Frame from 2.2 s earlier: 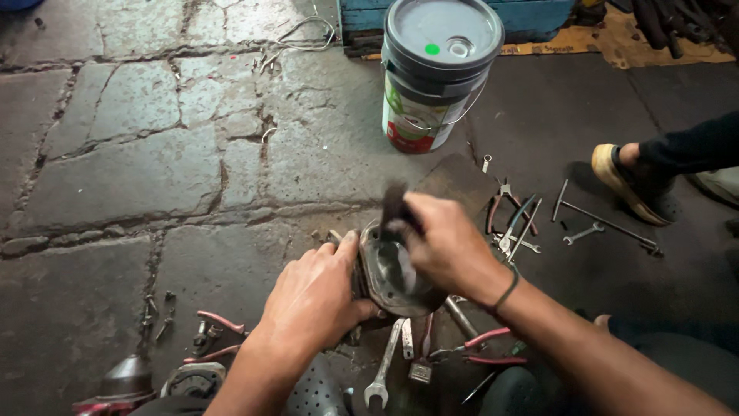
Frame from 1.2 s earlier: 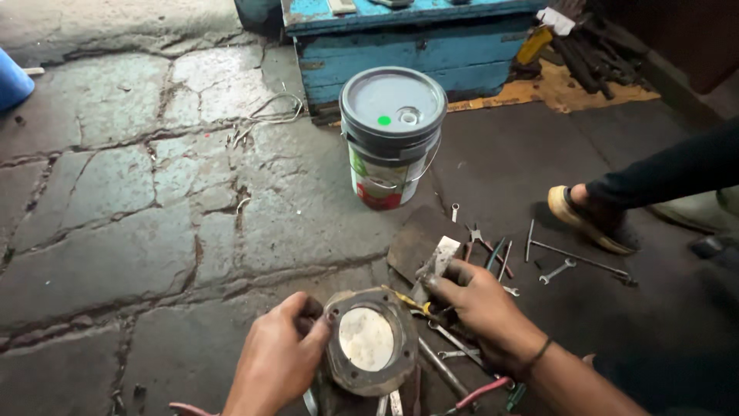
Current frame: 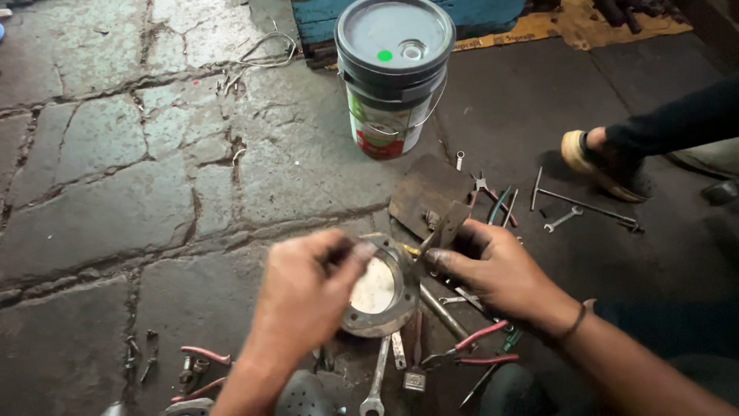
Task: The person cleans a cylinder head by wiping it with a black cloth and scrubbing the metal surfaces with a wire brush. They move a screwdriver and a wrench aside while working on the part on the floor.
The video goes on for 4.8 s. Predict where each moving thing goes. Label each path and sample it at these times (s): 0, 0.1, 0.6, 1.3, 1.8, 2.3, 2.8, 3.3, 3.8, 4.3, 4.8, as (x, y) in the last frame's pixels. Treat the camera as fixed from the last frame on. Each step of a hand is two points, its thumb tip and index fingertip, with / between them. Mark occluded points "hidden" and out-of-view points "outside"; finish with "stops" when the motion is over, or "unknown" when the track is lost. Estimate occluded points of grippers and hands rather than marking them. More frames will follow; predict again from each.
flat metal scraper blade: (443, 232) (444, 235) (435, 259) (430, 269) (433, 273) (396, 302) (411, 229) (413, 218) (444, 228) (437, 257) (444, 267)
left hand: (370, 250)/(362, 254) (331, 230)/(320, 237) (293, 305)/(301, 216) (342, 337)/(315, 225) (344, 341)/(314, 231) stops
right hand: (437, 258)/(427, 243) (434, 260)/(427, 246) (426, 274)/(426, 273) (419, 291)/(422, 292) (417, 280)/(416, 289) (385, 316)/(390, 326) (415, 243)/(410, 225) (411, 245)/(410, 232) (439, 250)/(438, 247) (419, 274)/(425, 281) (423, 280)/(423, 291)

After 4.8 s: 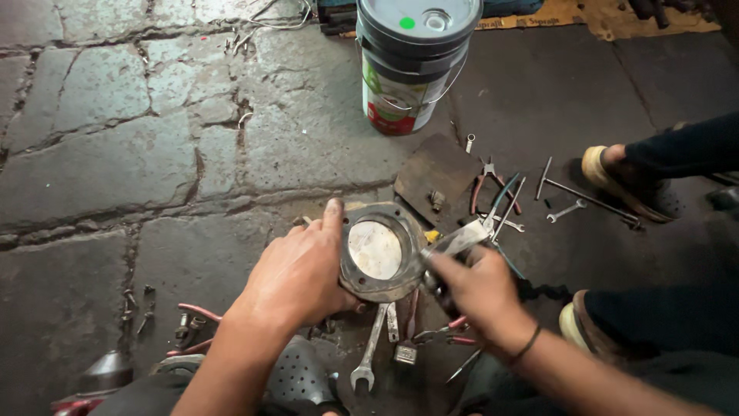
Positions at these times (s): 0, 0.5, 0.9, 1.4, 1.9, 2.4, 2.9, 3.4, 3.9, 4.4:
flat metal scraper blade: (453, 244) (403, 224) (373, 202) (372, 200) (374, 212) (383, 190) (374, 196) (396, 199) (410, 181) (392, 187)
left hand: (351, 306)/(329, 195) (354, 306)/(335, 198) (352, 300)/(337, 197) (357, 304)/(321, 194) (354, 303)/(327, 207) stops
right hand: (430, 255)/(429, 266) (400, 238)/(402, 231) (364, 223)/(364, 215) (365, 227)/(372, 219) (373, 239)/(370, 227) (374, 215)/(379, 212) (367, 224)/(367, 215) (396, 213)/(401, 205) (411, 189)/(410, 185) (391, 191)/(391, 191)

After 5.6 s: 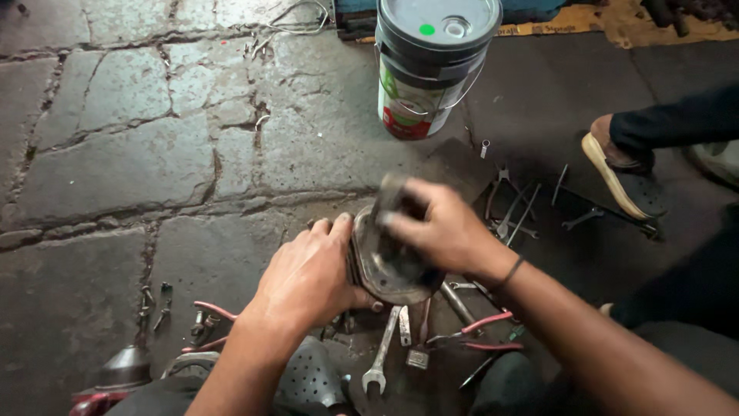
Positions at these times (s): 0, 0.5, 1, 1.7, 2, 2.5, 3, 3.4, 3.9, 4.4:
flat metal scraper blade: (387, 206) (393, 208) (430, 173) (399, 199) (414, 187) (411, 187) (421, 279) (381, 298) (375, 288) (474, 178)
left hand: (371, 306)/(345, 213) (368, 303)/(345, 214) (365, 305)/(345, 215) (365, 306)/(344, 217) (366, 307)/(344, 217) (368, 309)/(344, 217) (365, 304)/(344, 215) (358, 299)/(344, 216) (351, 293)/(341, 218) (362, 283)/(340, 209)
right hand: (383, 219)/(379, 185) (391, 227)/(382, 206) (429, 179)/(424, 177) (398, 209)/(395, 213) (410, 184)/(403, 196) (415, 186)/(404, 200) (419, 276)/(397, 250) (408, 323)/(375, 282) (399, 315)/(375, 276) (480, 183)/(478, 183)

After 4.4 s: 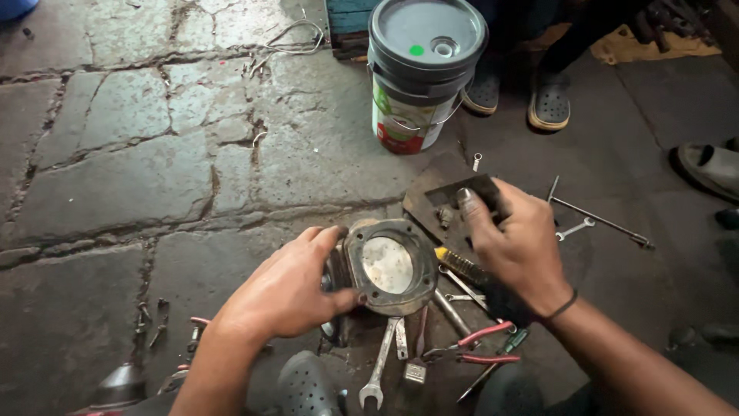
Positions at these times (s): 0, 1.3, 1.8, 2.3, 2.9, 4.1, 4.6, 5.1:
flat metal scraper blade: (462, 193) (454, 209) (397, 219) (412, 208) (392, 215) (376, 231) (372, 232) (375, 224)
left hand: (356, 296)/(335, 225) (353, 233)/(337, 229) (350, 244)/(344, 236) (343, 235)/(343, 229) stops
right hand: (467, 198)/(467, 198) (447, 216)/(446, 221) (398, 219)/(398, 221) (411, 209)/(411, 213) (391, 222)/(394, 214) (378, 252)/(359, 203) (380, 255)/(355, 201) (380, 246)/(359, 194)

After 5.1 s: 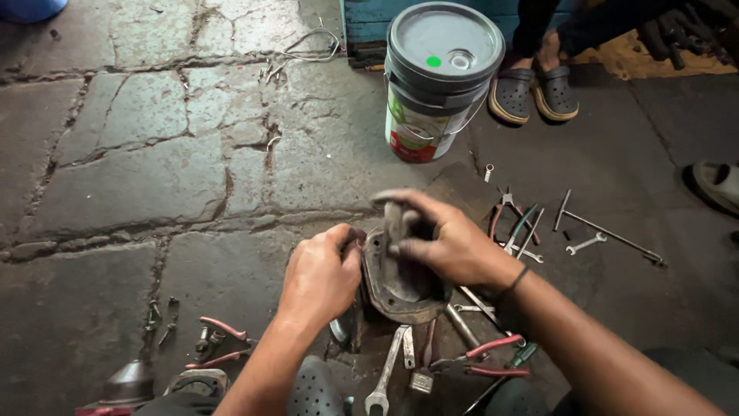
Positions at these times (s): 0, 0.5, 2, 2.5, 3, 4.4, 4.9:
flat metal scraper blade: (391, 231) (389, 237) (386, 245) (389, 234) (394, 222) (401, 221) (460, 208)
left hand: (356, 242)/(354, 239) (355, 245)/(352, 236) (355, 242)/(352, 232) (356, 242)/(354, 235) (358, 238)/(352, 231) (361, 242)/(354, 229) (388, 295)/(355, 239)
right hand: (396, 254)/(376, 201) (395, 257)/(374, 204) (391, 269)/(373, 219) (393, 256)/(381, 209) (393, 244)/(387, 197) (397, 240)/(399, 195) (465, 212)/(465, 180)

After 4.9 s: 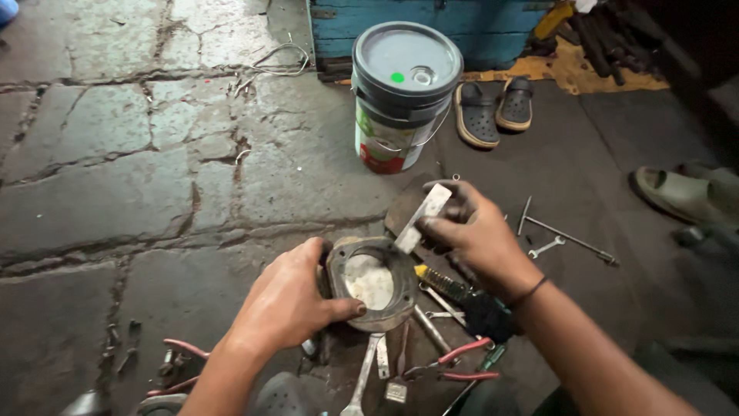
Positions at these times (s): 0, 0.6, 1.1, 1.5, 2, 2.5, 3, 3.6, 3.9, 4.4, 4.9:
flat metal scraper blade: (423, 218) (422, 214) (396, 242) (421, 243) (552, 182) hidden hidden hidden hidden hidden hidden
black cloth: (488, 317) (488, 317) (488, 317) (488, 317) (488, 317) (499, 312) (553, 237) (409, 270) (371, 240) (344, 301) (364, 293)
left hand: (356, 305)/(323, 252) (335, 244)/(301, 248) (333, 263)/(322, 257) (323, 252)/(316, 249) (332, 241)/(303, 250) (328, 227)/(308, 242) (335, 220)/(320, 230) (402, 255)/(407, 230) (338, 246)/(353, 218) (290, 240)/(324, 227) (302, 242)/(339, 229)
right hand: (427, 221)/(426, 192) (426, 219)/(425, 188) (396, 238)/(405, 222) (426, 229)/(426, 215) (542, 179)/(541, 179) (476, 318)/(477, 307) (567, 220)/(573, 229) (432, 245)/(419, 214) (403, 240)/(384, 205) (365, 321)/(352, 296) (386, 324)/(345, 284)

